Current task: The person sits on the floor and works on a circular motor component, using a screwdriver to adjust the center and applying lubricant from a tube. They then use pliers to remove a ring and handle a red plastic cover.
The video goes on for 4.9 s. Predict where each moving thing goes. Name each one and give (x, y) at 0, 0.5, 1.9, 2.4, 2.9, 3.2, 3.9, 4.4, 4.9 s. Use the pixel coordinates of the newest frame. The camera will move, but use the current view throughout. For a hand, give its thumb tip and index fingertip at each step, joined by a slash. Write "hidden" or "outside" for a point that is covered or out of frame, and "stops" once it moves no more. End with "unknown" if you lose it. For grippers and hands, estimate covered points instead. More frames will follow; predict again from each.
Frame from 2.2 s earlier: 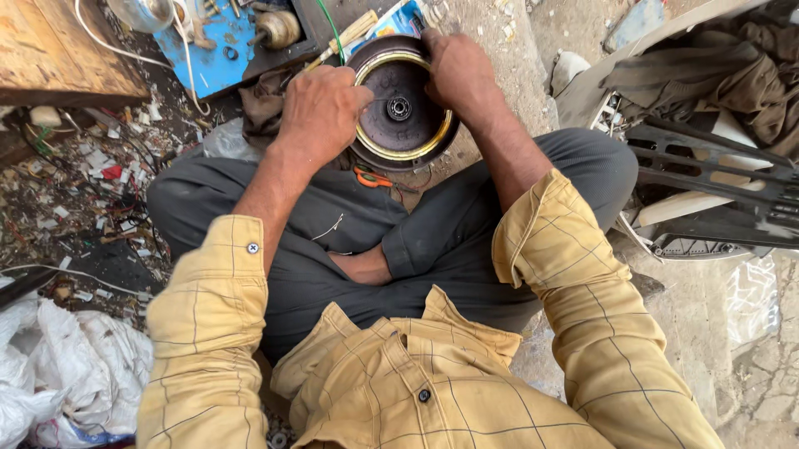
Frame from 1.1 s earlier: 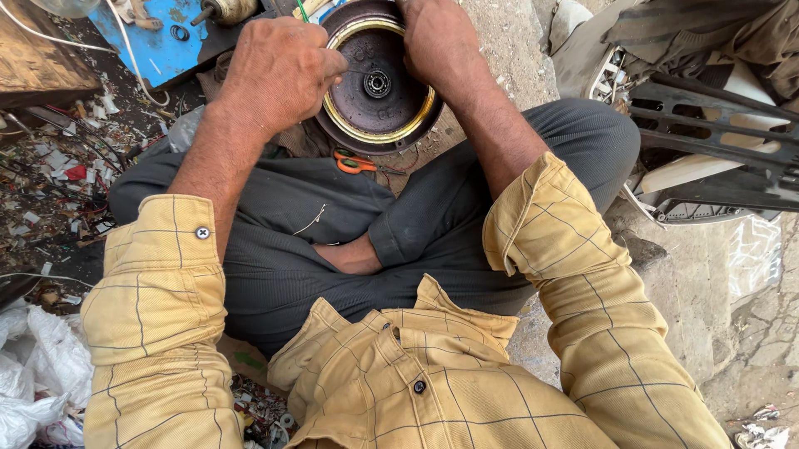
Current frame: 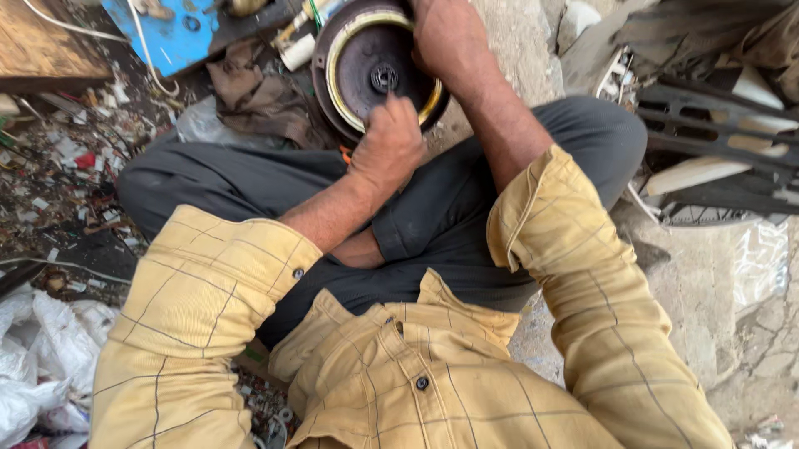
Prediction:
round dark motor housing with brass ring: (382, 75) (384, 76) (383, 72) (385, 78) (346, 26) stops
blue-handled screwdriver: (391, 90) hidden hidden hidden (275, 103) (286, 83) (271, 69) (250, 117) (250, 117)
blue and white grease pouch with spout: outside outside outside outside outside outside outside (338, 88) (328, 92)
left hand: (409, 130)/(392, 121) (351, 104)/(354, 81) (372, 111)/(361, 102) (365, 103)/(361, 109) (277, 121)/(269, 103) (278, 108)/(274, 104) (295, 75)/(262, 37) (364, 81)/(359, 62) (353, 69)/(342, 52)
right hand: (422, 38)/(414, 6) (422, 30)/(412, 3) (418, 29)/outside (421, 37)/(416, 9) outside outside outside (377, 69)/(374, 61) (372, 56)/(370, 50)

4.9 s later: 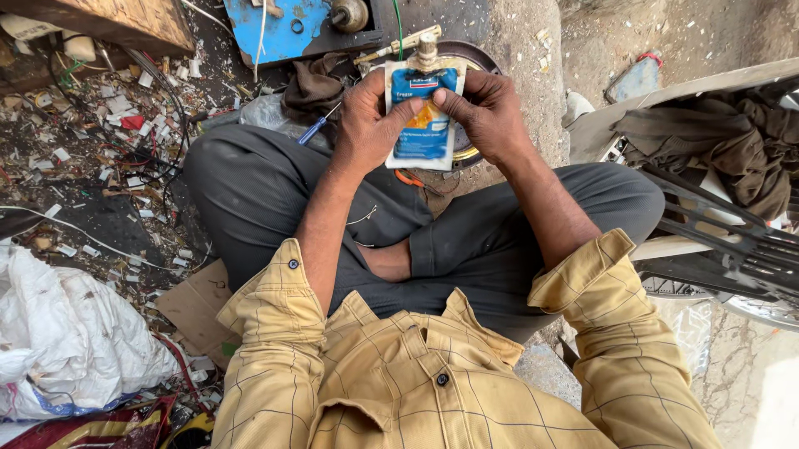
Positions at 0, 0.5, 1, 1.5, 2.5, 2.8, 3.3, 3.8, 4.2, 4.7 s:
blue and white grease pouch with spout: (423, 115) (426, 121) (424, 131) (422, 130) (422, 132) (432, 112) (436, 103) (435, 98) (437, 100) (440, 84)
left hand: (421, 102)/(414, 86) (421, 101)/(414, 93) (424, 102)/(416, 93) (421, 98)/(412, 94) (422, 98)/(412, 93) (417, 102)/(396, 45) (432, 112)/(415, 62) (443, 128)/(427, 64) (452, 133)/(437, 70) (364, 100)/(345, 39)
right hand: (437, 95)/(433, 90) (436, 99)/(431, 93) (436, 101)/(430, 94) (435, 100)/(435, 95) (436, 98)/(436, 96) (444, 86)/(445, 84) (448, 82)/(452, 70) (456, 80)/(457, 68) (456, 83)/(457, 63) (464, 60)/(471, 46)

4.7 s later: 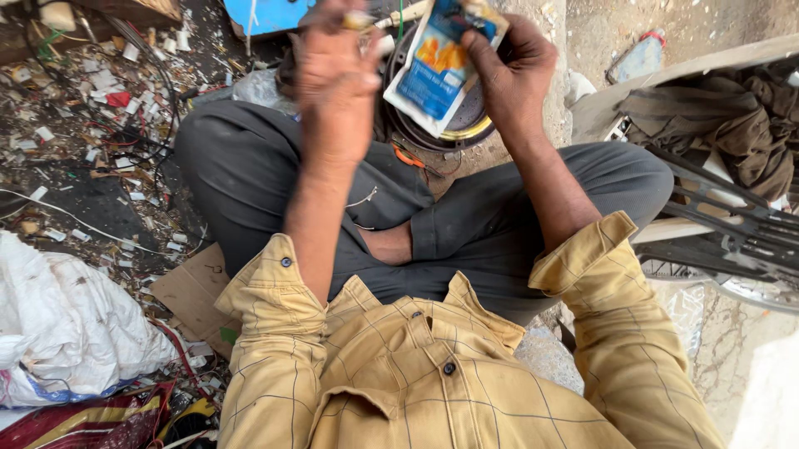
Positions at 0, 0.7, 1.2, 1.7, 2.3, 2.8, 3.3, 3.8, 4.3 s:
round dark motor housing with brass ring: (457, 112) (457, 112) (458, 81) (461, 84) (460, 97) (451, 91) (444, 91) (441, 95) (436, 95)
blue and white grease pouch with spout: (443, 62) (357, 61) stops
left hand: (364, 80)/(344, 14) (373, 68)/(361, 12) (424, 126)/(441, 82) (436, 127)/(418, 95) (421, 113)/(435, 72) (424, 127)/(426, 87) (440, 166)/(403, 110) (438, 131)/(424, 97) (418, 126)/(404, 83)
right hand: (467, 38)/(474, 23) (483, 51)/(494, 10) (475, 72)/(495, 61) (459, 65)/(478, 61) (471, 106)/(502, 99) (457, 90)/(473, 65) (454, 90)/(471, 62) (457, 103)/(475, 92) (464, 84)/(479, 62)

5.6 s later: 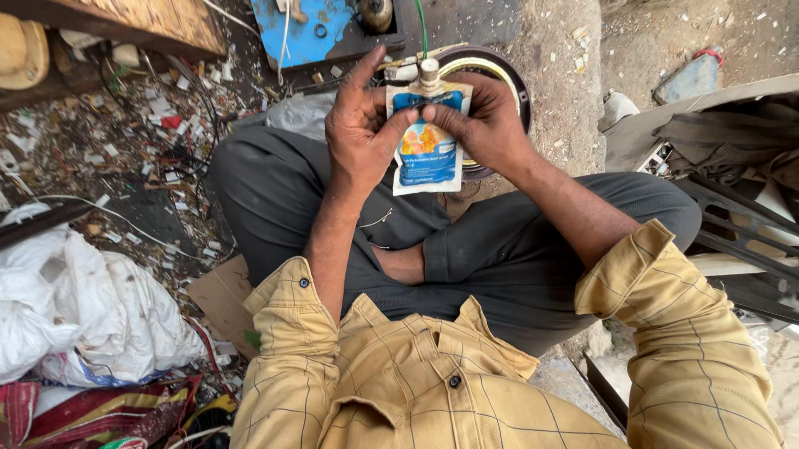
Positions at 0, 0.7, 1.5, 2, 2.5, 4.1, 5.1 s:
round dark motor housing with brass ring: (484, 87) (484, 87) (484, 87) (484, 87) (464, 114) (465, 120) (455, 118)
blue and white grease pouch with spout: (427, 137) (436, 143) (439, 102) (416, 107) (372, 111) stops
left hand: (413, 110)/(377, 50) (423, 110)/(388, 60) (451, 140)/(439, 85) (395, 136)/(392, 90) (446, 156)/(459, 111) (448, 167)/(446, 120) (457, 176)/(444, 115)
right hand: (429, 114)/(427, 98) (436, 116)/(433, 103) (452, 90)/(447, 70) (429, 104)/(429, 81) (500, 73)/(530, 62) unknown

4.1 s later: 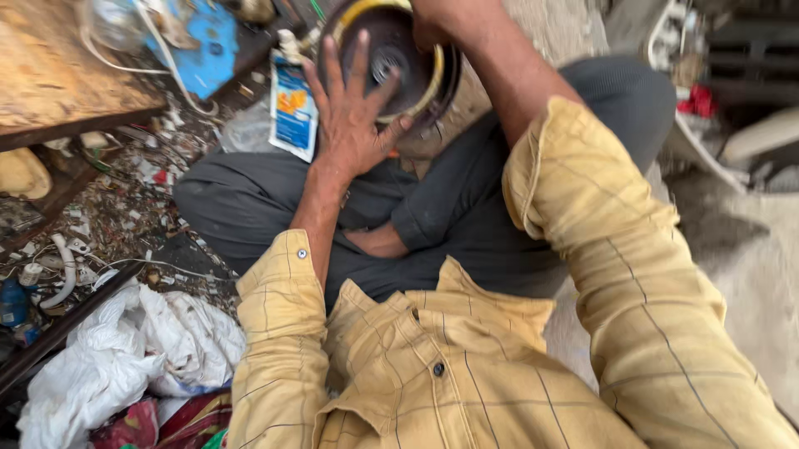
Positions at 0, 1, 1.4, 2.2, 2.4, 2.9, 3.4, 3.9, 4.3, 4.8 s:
round dark motor housing with brass ring: (393, 65) (391, 66) (393, 68) (402, 47) (403, 50) (393, 41) (398, 38) (391, 47) (376, 50) (376, 50)
blue and white grease pouch with spout: (292, 105) (292, 105) (292, 105) (292, 105) (292, 105) (292, 105) (292, 105) (292, 105) (292, 105) (296, 71)
left hand: (408, 120)/(396, 69) (418, 126)/(390, 64) (410, 106)/(388, 63) (435, 115)/(398, 49) (431, 95)/(403, 53) (370, 81)/(400, 35) (404, 105)/(404, 32) (424, 120)/(397, 50) (341, 94)/(265, 39) (348, 98)/(258, 37)

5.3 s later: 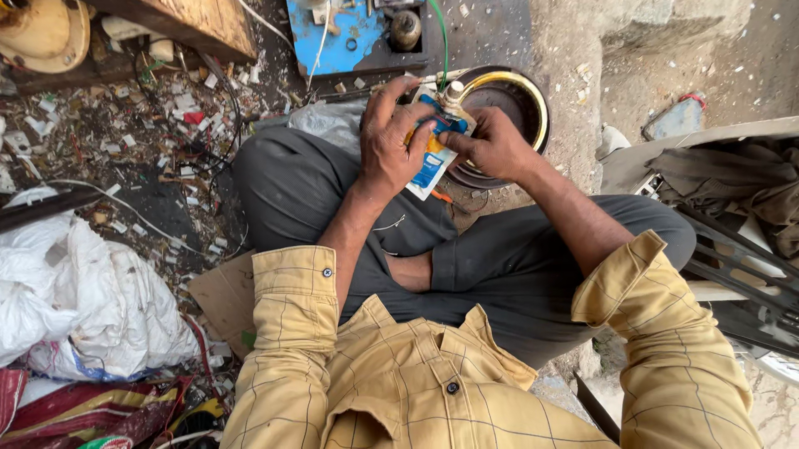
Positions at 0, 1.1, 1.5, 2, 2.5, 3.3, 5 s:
round dark motor housing with brass ring: (492, 125) (492, 125) (492, 125) (492, 125) (492, 125) (492, 125) (478, 143)
blue and white grease pouch with spout: (436, 143) (442, 150) (447, 123) (448, 145) (438, 155) (439, 138) (391, 123)
crumpled brown rag: (365, 111) (365, 111) (392, 115) (371, 128) stops
left hand: (433, 125)/(426, 106) (441, 145)/(436, 140) (397, 121)/(388, 108) (405, 107)/(403, 73) (434, 127)/(414, 78) (439, 142)/(432, 91) (460, 163)/(458, 127)
right hand: (444, 137)/(438, 135) (459, 123)/(452, 117) (467, 104)/(462, 106) (459, 117)/(451, 111) (446, 133)/(444, 129) (447, 124)/(447, 113) unknown

